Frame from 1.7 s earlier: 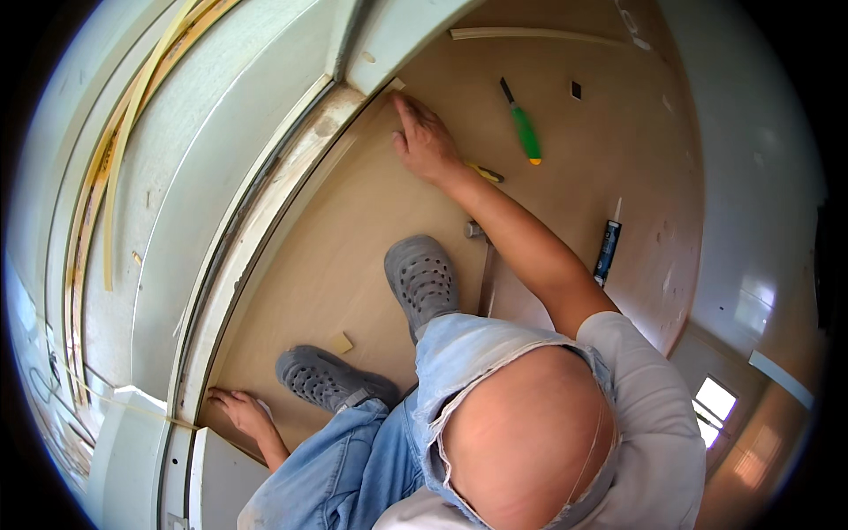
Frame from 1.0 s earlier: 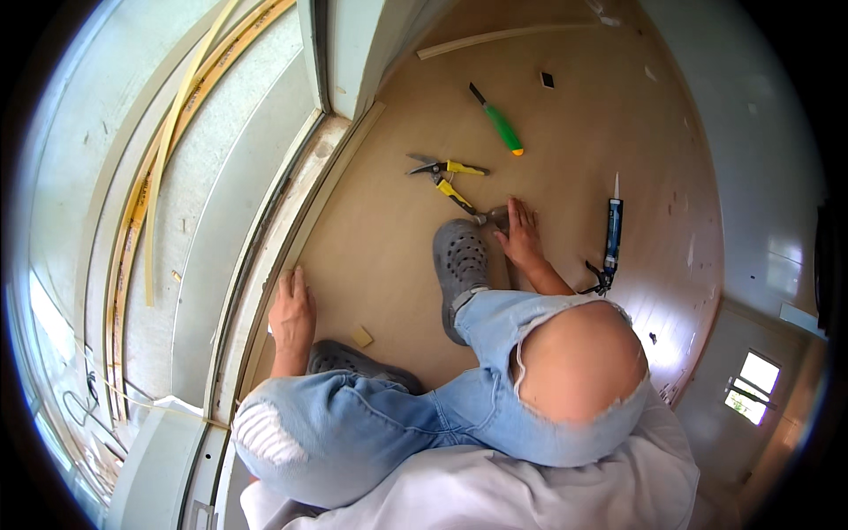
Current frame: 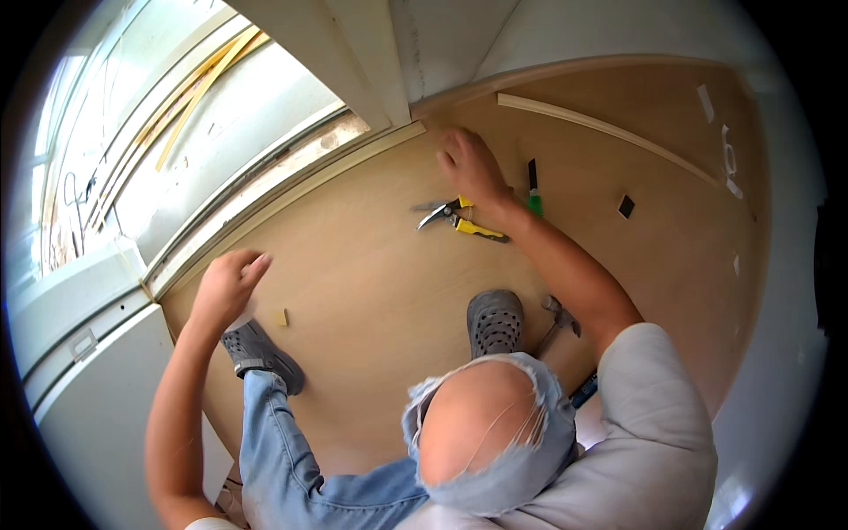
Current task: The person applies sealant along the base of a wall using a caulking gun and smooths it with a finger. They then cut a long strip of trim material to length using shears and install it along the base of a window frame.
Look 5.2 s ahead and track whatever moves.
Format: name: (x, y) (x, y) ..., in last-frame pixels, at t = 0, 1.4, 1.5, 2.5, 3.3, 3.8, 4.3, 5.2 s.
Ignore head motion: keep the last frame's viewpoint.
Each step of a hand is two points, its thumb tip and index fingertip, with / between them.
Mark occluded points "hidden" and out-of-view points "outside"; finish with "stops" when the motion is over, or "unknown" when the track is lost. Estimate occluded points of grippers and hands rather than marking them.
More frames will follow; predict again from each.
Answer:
long beige trim strip: (281, 201) (363, 284) (363, 285) (326, 200) (335, 205) (328, 206) (267, 200) (311, 161)
yellow-handled shears: (454, 215) (563, 231) (565, 228) (504, 291) (507, 288) (506, 285) (464, 241) (459, 178)
crumpled white tissue: (244, 315) (497, 326) (502, 328) (419, 306) (422, 305) (420, 302) (405, 293) (488, 249)
left hand: (267, 258)/(261, 259) (503, 278)/(489, 275) (515, 282)/(502, 278) (408, 249)/(404, 241) (411, 249)/(404, 241) (404, 245)/(398, 240) (350, 217)/(373, 220) (413, 148)/(447, 148)
right hand: (439, 159)/(447, 139) (607, 261)/(584, 254) (612, 261)/(588, 254) (538, 323)/(523, 319) (526, 318)/(528, 314) (526, 318)/(521, 302) (470, 265)/(479, 219) (420, 224)/(464, 164)

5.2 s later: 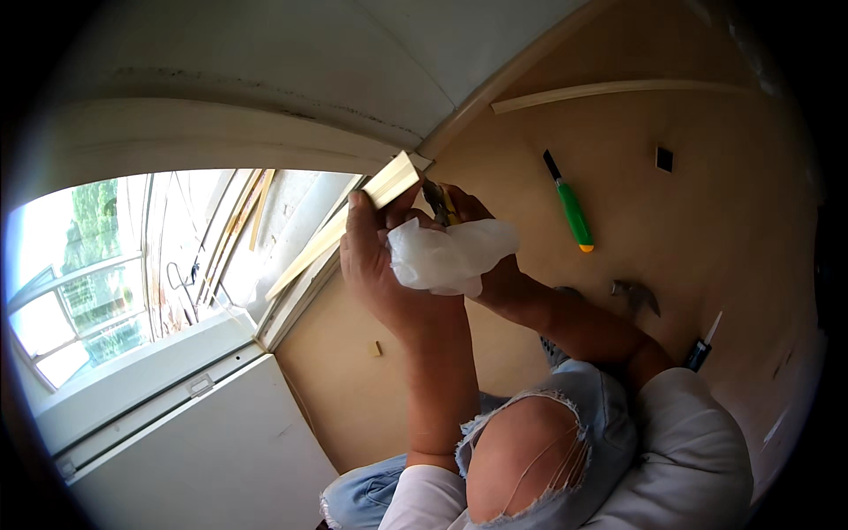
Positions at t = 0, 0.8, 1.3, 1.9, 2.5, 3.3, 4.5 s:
long beige trim strip: (342, 223) (339, 218) (337, 210) (359, 256) (341, 256) (326, 238) (342, 247)
yellow-handled shears: (440, 203) (454, 170) (538, 139) (521, 191) (501, 235) (507, 238) (500, 254)
crumpled white tissue: (445, 254) (488, 224) (509, 226) (508, 304) (486, 315) (500, 297) (487, 261)
left hand: (354, 206)/(388, 193) (370, 172)/(404, 183) (380, 162)/(407, 165) (453, 248)/(444, 231) (441, 266)/(436, 249) (480, 248)/(470, 239) (436, 210)/(422, 209)
right hand: (427, 248)/(444, 190) (446, 232)/(461, 180) (523, 166)/(529, 135) (543, 229)/(511, 187) (520, 259)/(501, 217) (533, 256)/(525, 214) (507, 286)/(504, 269)

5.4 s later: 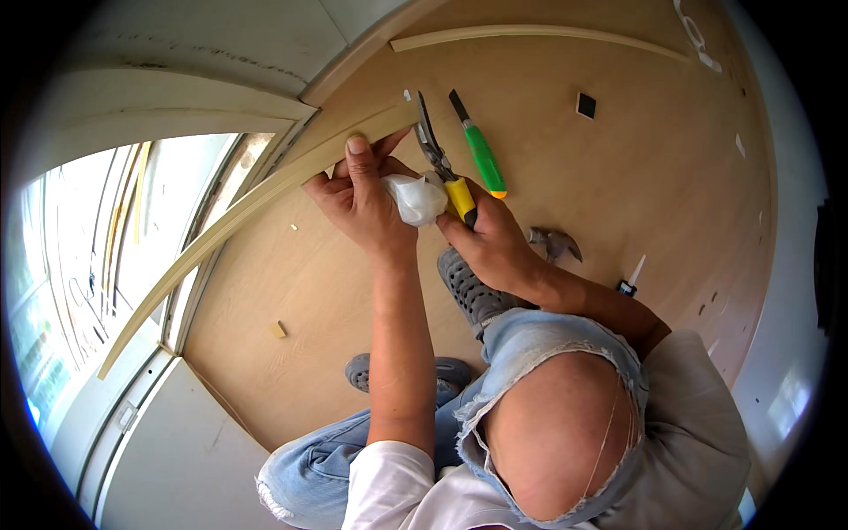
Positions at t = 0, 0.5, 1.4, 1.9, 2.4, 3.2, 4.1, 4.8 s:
long beige trim strip: (245, 208) (253, 211) (273, 233) (348, 261) (345, 285) (267, 287) (290, 293) (269, 303)
yellow-handled shears: (445, 174) (447, 178) (468, 185) (467, 170) (472, 195) stops
crumpled white tissue: (416, 197) (416, 202) (450, 223) (514, 262) (501, 264) (428, 298) (412, 304) (400, 306)
left hand: (350, 140)/(356, 137) (348, 148)/(363, 148) (400, 165)/(397, 166) (501, 208)/(506, 215) (492, 210)/(502, 219) (391, 234)/(411, 230) (388, 246)/(400, 237) (370, 249)/(381, 234)
right hand: (443, 218)/(435, 194) (444, 215)/(441, 188) (471, 202)/(497, 154) (470, 194)/(484, 154) (441, 186)/(420, 162) (314, 214)/(282, 215) (307, 222)/(281, 230) (307, 225)/(288, 235)

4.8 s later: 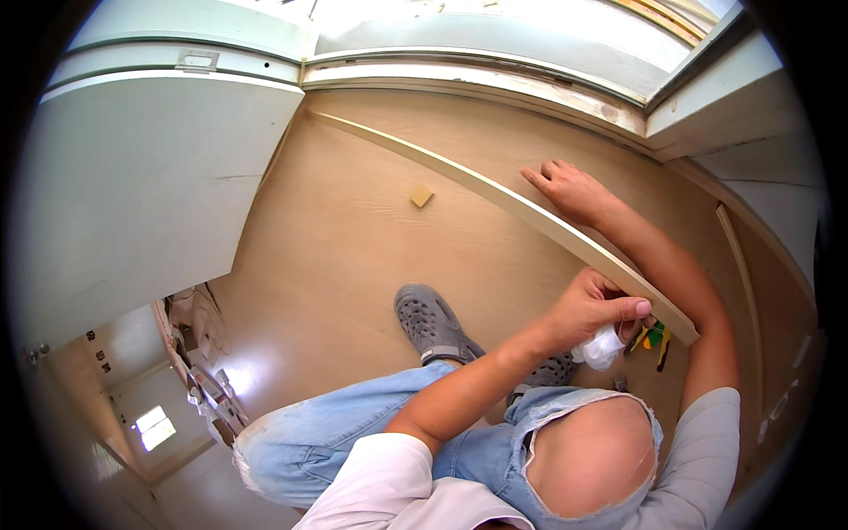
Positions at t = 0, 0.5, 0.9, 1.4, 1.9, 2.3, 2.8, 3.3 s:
long beige trim strip: (510, 201) (513, 199) (552, 173) (535, 126) (510, 117) (512, 114) (528, 131) (623, 204)
crumpled white tissue: (599, 347) (595, 338) (614, 295) (583, 211) (555, 180) (554, 171) (564, 210) (609, 285)
left hand: (644, 305)/(650, 304) (637, 289)/(643, 300) (631, 224)/(637, 250) (581, 144)/(576, 155) (553, 128)/(546, 138) (548, 122)/(538, 130) (573, 159)/(572, 144) (613, 211)/(622, 203)
right hand: (551, 188)/(529, 171) (559, 184)/(541, 165) (574, 203)/(573, 183) (585, 217)/(581, 195) (592, 229)/(586, 202) (588, 226)/(580, 201) (580, 234)/(578, 220) (575, 119)/(583, 78)

